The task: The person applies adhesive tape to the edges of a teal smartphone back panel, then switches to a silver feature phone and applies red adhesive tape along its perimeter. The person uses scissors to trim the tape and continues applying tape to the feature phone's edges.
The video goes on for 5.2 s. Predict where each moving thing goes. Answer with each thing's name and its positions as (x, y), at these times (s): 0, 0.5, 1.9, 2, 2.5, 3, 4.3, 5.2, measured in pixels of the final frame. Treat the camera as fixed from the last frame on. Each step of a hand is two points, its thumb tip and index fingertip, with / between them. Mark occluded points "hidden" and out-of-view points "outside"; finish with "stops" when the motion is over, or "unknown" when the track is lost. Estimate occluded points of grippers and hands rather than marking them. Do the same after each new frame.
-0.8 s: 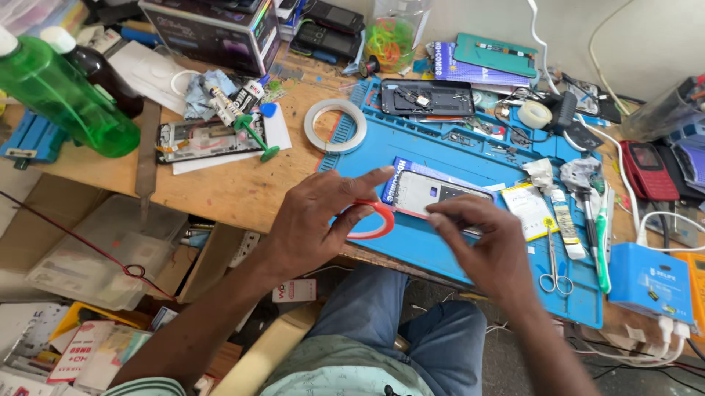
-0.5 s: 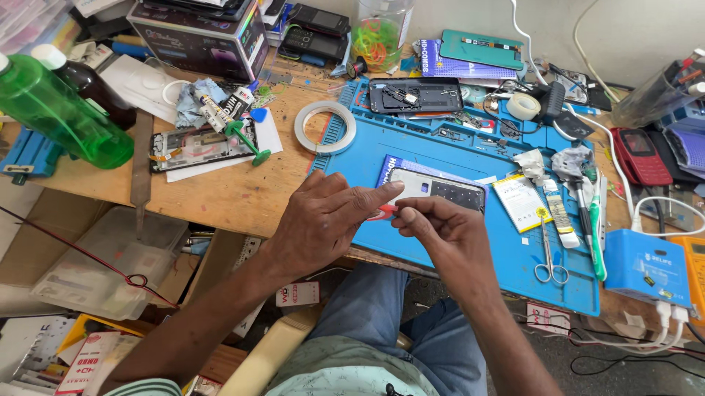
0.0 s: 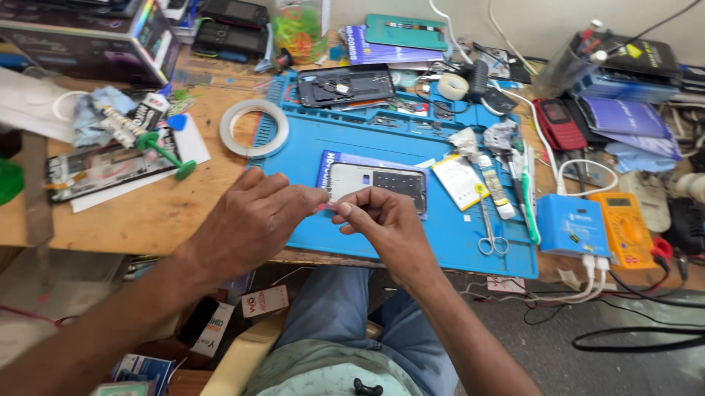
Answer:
red adhesive tape roll: (321, 207) (310, 174) hidden hidden hidden hidden hidden (284, 168)
left hand: (303, 210)/(319, 200) (322, 163)/(320, 161) (323, 157)/(320, 159) (322, 157)/(319, 158) (319, 156)/(314, 158) (320, 158)/(317, 158) (317, 160)/(307, 161) (321, 152)/(319, 149)
right hand: (346, 208)/(340, 209) (421, 172)/(418, 177) (417, 177)/(423, 180) (417, 176)/(423, 180) (414, 173)/(420, 181) (410, 172)/(417, 179) (423, 166)/(430, 168) (360, 189)/(327, 163)

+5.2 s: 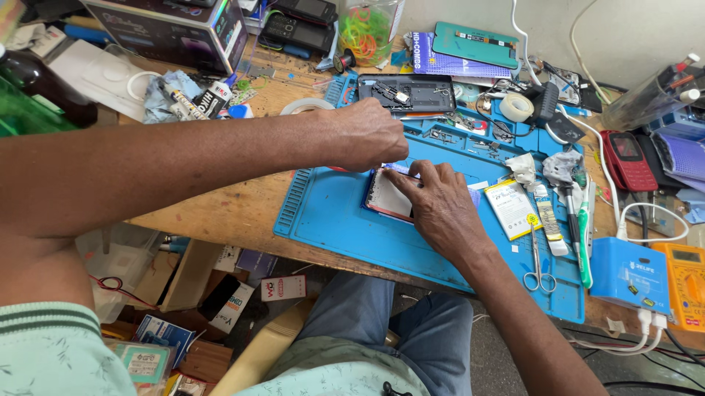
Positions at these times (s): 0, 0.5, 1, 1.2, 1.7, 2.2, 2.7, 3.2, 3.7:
red adhesive tape roll: (342, 168) (341, 163) (341, 183) (343, 183) (350, 183) (354, 181) (358, 178) stops
silver and black phone frame: (397, 197) (397, 197) (433, 221) stops
small steel scissors: (538, 266) (536, 258) (534, 250) (542, 254) (438, 236) (411, 219) (406, 214) stops
left hand: (381, 158)/(380, 154) (371, 160)/(378, 155) (376, 187)/(385, 183) (380, 186)/(386, 186) (383, 186)/(391, 186) (385, 184)/(396, 192) (388, 185)/(398, 186) (389, 189)/(396, 181) (395, 188)/(404, 183)
right hand: (415, 201)/(387, 169) (513, 237)/(515, 219) (533, 269)/(533, 252) (548, 271)/(547, 240) (439, 261)/(436, 216) (421, 246)/(419, 211) (414, 238)/(413, 209) (411, 237)/(408, 206) (405, 233)/(405, 201)

